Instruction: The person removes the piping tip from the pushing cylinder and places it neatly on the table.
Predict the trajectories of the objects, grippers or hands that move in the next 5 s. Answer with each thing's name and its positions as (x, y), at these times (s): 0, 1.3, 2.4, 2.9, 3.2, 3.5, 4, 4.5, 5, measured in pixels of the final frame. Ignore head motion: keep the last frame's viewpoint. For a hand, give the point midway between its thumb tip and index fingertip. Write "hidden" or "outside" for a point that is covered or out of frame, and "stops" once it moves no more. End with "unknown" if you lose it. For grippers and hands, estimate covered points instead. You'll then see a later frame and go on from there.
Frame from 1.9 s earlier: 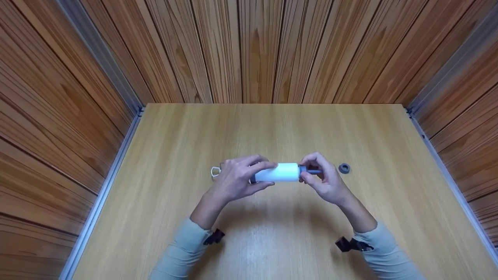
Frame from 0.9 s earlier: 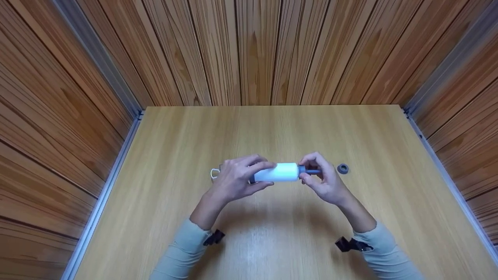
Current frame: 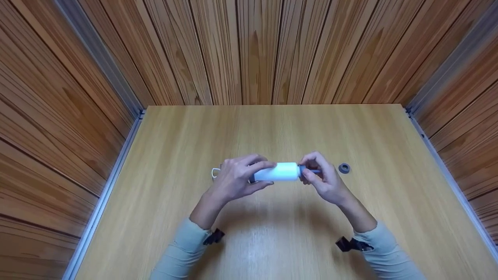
white piping cylinder with plunger: (270, 173) (268, 170) (268, 171) (267, 172) (264, 172) (259, 173) (250, 173) (243, 181) (241, 191)
gray screw ring: (301, 171) (301, 169) (303, 170) (305, 171) (304, 172) (306, 170) (310, 169) stops
left hand: (277, 175) (277, 174) (276, 174) (275, 175) (272, 175) (267, 175) (255, 175) (249, 183) (245, 194)
right hand: (305, 169) (304, 170) (306, 172) (309, 172) (310, 174) (313, 174) (316, 173) stops

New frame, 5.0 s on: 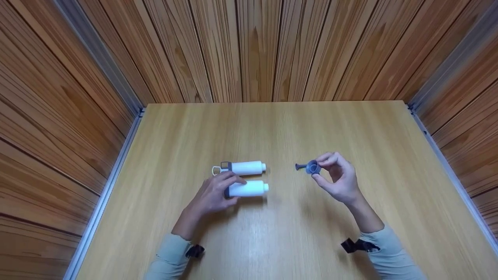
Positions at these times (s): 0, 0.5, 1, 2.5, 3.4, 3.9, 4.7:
gray piping tip: hidden hidden hidden hidden (306, 169) (301, 170) (294, 169)
gray screw ring: (313, 167) (312, 168) (312, 169) (309, 168) (297, 168) (293, 167) (286, 167)
left hand: (246, 192) (245, 194) (246, 196) (243, 191) (253, 171) (265, 167) (280, 167)
right hand: (319, 172) (319, 174) (318, 173) (315, 171) (302, 169) (297, 170) (290, 168)

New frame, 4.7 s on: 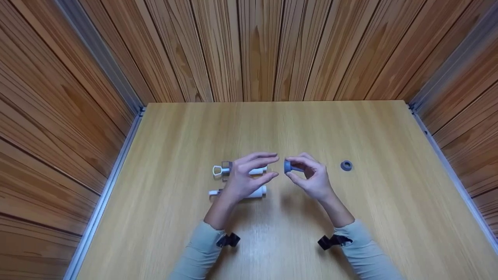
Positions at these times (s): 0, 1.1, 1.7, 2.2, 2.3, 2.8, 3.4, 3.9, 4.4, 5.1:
gray piping tip: (296, 169) (290, 170) (290, 170) (290, 171) (289, 170) (284, 169) (283, 170) (284, 170) (283, 172) (280, 173)
gray screw ring: (287, 166) (282, 167) (281, 167) (281, 168) (280, 167) (276, 166) (276, 168) (277, 169) (279, 171) (281, 172)

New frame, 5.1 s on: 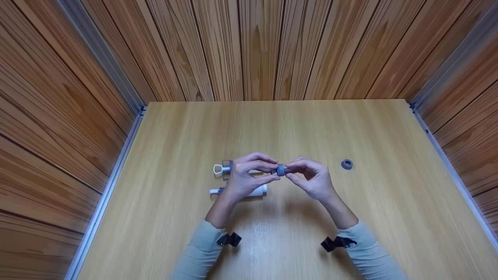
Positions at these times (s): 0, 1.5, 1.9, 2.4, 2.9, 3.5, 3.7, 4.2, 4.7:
gray piping tip: (280, 171) (277, 169) (279, 168) (285, 167) (294, 168) (312, 172) (317, 173) (319, 176) (314, 180)
gray screw ring: (281, 170) (285, 166) (289, 166) (302, 165) (319, 166) (339, 165) (346, 166) (354, 167) (353, 173)
left hand: (281, 173) (282, 171) (281, 170) (284, 170) (293, 170) (311, 174) (317, 175) (319, 177) (316, 180)
right hand: (291, 172) (291, 169) (295, 168) (309, 167) (325, 169) (346, 169) (352, 170) (361, 171) (360, 176)

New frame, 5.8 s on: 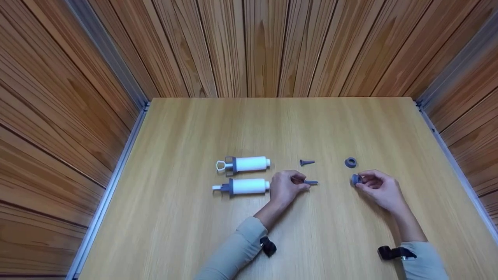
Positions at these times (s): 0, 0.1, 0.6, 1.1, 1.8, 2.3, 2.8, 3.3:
left hand: (312, 183) (311, 183) (311, 184) (311, 184) (311, 177) (307, 170) (294, 167) (269, 162)
right hand: (362, 181) (363, 181) (362, 181) (362, 182) (365, 178) (367, 171) (363, 170) (369, 165)

